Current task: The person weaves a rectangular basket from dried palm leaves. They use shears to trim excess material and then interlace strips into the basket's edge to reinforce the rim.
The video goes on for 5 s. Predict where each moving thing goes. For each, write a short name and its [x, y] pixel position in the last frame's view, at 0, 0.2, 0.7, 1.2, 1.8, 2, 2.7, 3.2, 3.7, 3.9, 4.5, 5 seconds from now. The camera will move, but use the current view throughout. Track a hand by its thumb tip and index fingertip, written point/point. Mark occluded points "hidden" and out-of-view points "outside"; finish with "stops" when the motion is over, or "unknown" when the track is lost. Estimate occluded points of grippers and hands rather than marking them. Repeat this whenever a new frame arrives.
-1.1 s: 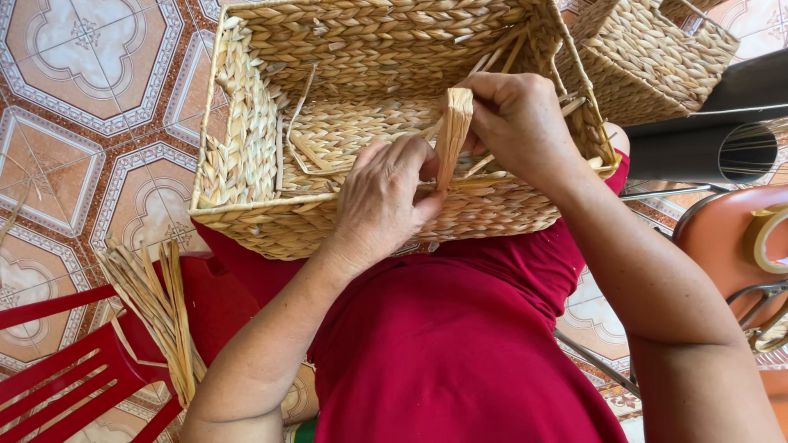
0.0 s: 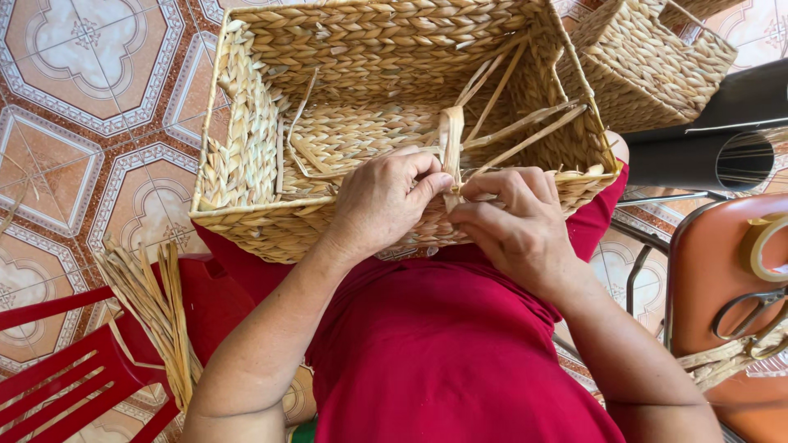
large rectangular woven basket: [400, 133] [400, 133] [399, 129] [401, 132] [388, 133] [382, 135] [369, 136] [367, 137] [378, 133] [389, 129] stops
flat dried palm leaf strip: [452, 145] [503, 247] [551, 221] [474, 128] [468, 120] [452, 127] [424, 134] [423, 135] [434, 137] [453, 133] [459, 151] [450, 167]
left hand: [452, 180]/[437, 181] [452, 183]/[432, 185] [449, 189]/[435, 180] [457, 186]/[444, 185] [447, 171]/[439, 171] [434, 174]/[425, 172] [409, 179]/[395, 181] [407, 182]/[395, 186] [417, 195]/[411, 183] [449, 208]/[437, 188] [455, 208]/[439, 182] [440, 188]/[439, 186]
right hand: [467, 229]/[465, 217] [576, 299]/[571, 306] [525, 230]/[509, 228] [471, 125]/[473, 104] [490, 79]/[486, 59] [471, 78]/[473, 58] [438, 86]/[447, 62] [439, 87]/[446, 65] [447, 85]/[456, 69] [474, 83]/[477, 70] [477, 117]/[467, 103] [490, 162]/[484, 140]

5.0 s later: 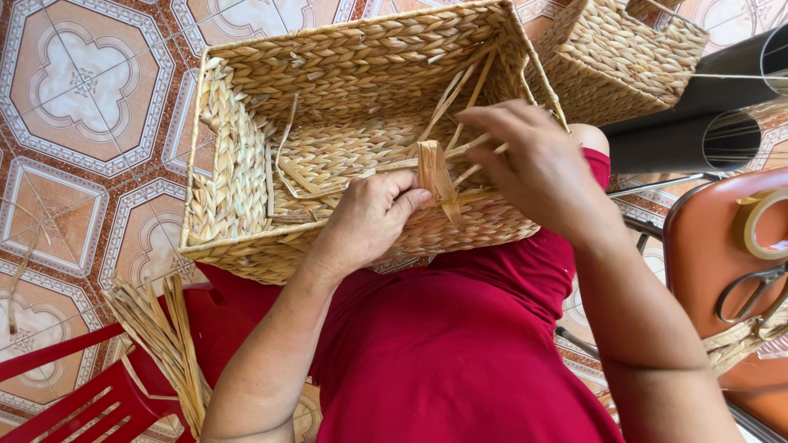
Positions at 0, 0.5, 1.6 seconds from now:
flat dried palm leaf strip: [435, 175] [483, 240] [486, 257]
left hand: [427, 196]/[426, 194] [435, 187]/[426, 197] [443, 201]/[439, 196]
right hand: [471, 166]/[463, 145] [528, 288]/[528, 276] [447, 232]/[432, 217]

